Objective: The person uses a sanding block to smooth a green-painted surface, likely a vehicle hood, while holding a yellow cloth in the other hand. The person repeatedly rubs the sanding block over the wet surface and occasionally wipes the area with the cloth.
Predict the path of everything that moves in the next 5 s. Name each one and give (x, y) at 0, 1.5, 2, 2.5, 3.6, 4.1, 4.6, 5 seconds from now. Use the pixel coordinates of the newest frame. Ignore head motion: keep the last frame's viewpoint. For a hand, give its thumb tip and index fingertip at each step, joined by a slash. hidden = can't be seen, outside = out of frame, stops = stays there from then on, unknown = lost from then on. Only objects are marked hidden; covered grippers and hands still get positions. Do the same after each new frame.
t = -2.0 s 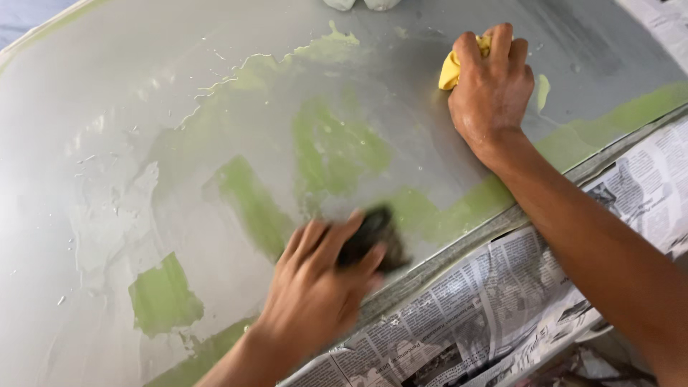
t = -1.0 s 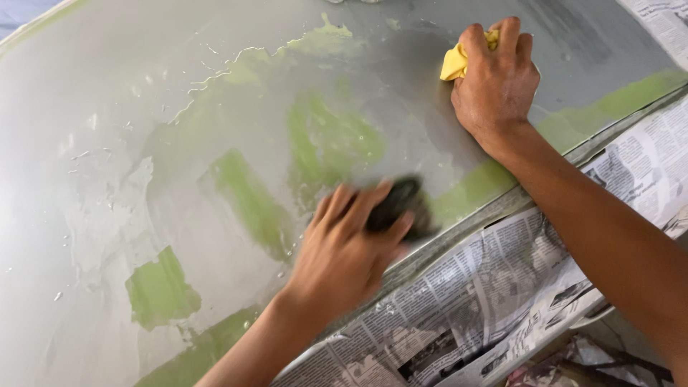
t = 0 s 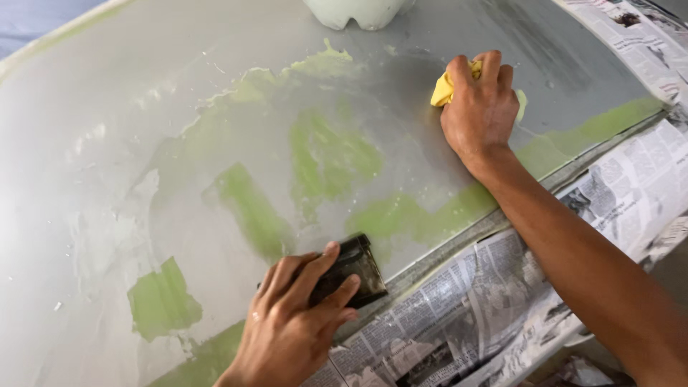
dark sanding block: (342, 275) (380, 182) (415, 201) (364, 197) (308, 281) (341, 275) (335, 278) (309, 278)
yellow cloth: (454, 84) (419, 91) (414, 101) (279, 167) (234, 171) (235, 180) (243, 215) (238, 238)
left hand: (355, 305)/(365, 277) (370, 198)/(365, 144) (416, 128)/(425, 90) (294, 196)/(292, 165) (259, 203)/(242, 164) (262, 208)/(244, 169) (270, 243)/(255, 208) (257, 267)/(251, 235)
right hand: (461, 95)/(456, 78) (393, 229)/(380, 169) (415, 237)/(404, 193) (367, 228)/(358, 196) (335, 326)/(324, 290) (344, 319)/(334, 279) (331, 326)/(326, 284) (314, 327)/(313, 286)

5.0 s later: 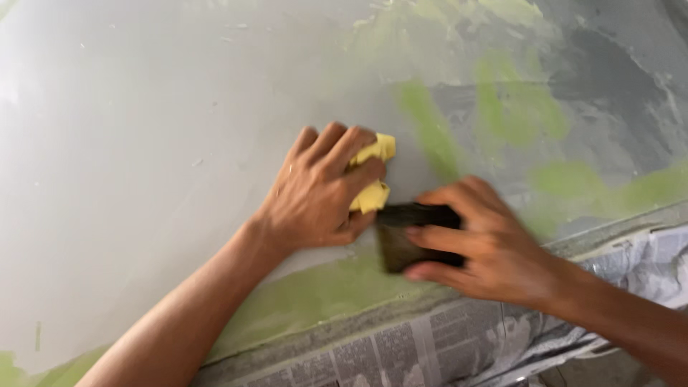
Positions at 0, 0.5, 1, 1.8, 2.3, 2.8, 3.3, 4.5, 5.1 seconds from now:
dark sanding block: (426, 235) (403, 238) (456, 235) (464, 236) (426, 219) (484, 229) (475, 170) (546, 138) (533, 149)
yellow cloth: (369, 172) (340, 172) (329, 163) (327, 165) (329, 164) (328, 163) (328, 167) (466, 124) (468, 115)
left hand: (364, 208)/(377, 172) (334, 213)/(356, 148) (340, 190)/(337, 157) (341, 184)/(334, 159) (337, 187)/(334, 158) (337, 188)/(334, 160) (334, 191)/(331, 161) (464, 148)/(475, 107) (475, 143)/(471, 44)
right hand: (424, 284)/(425, 245) (410, 281)/(404, 244) (438, 285)/(418, 251) (447, 276)/(431, 241) (423, 266)/(413, 230) (465, 255)/(456, 218) (454, 204)/(452, 169) (511, 164)/(515, 131) (499, 179)/(506, 148)

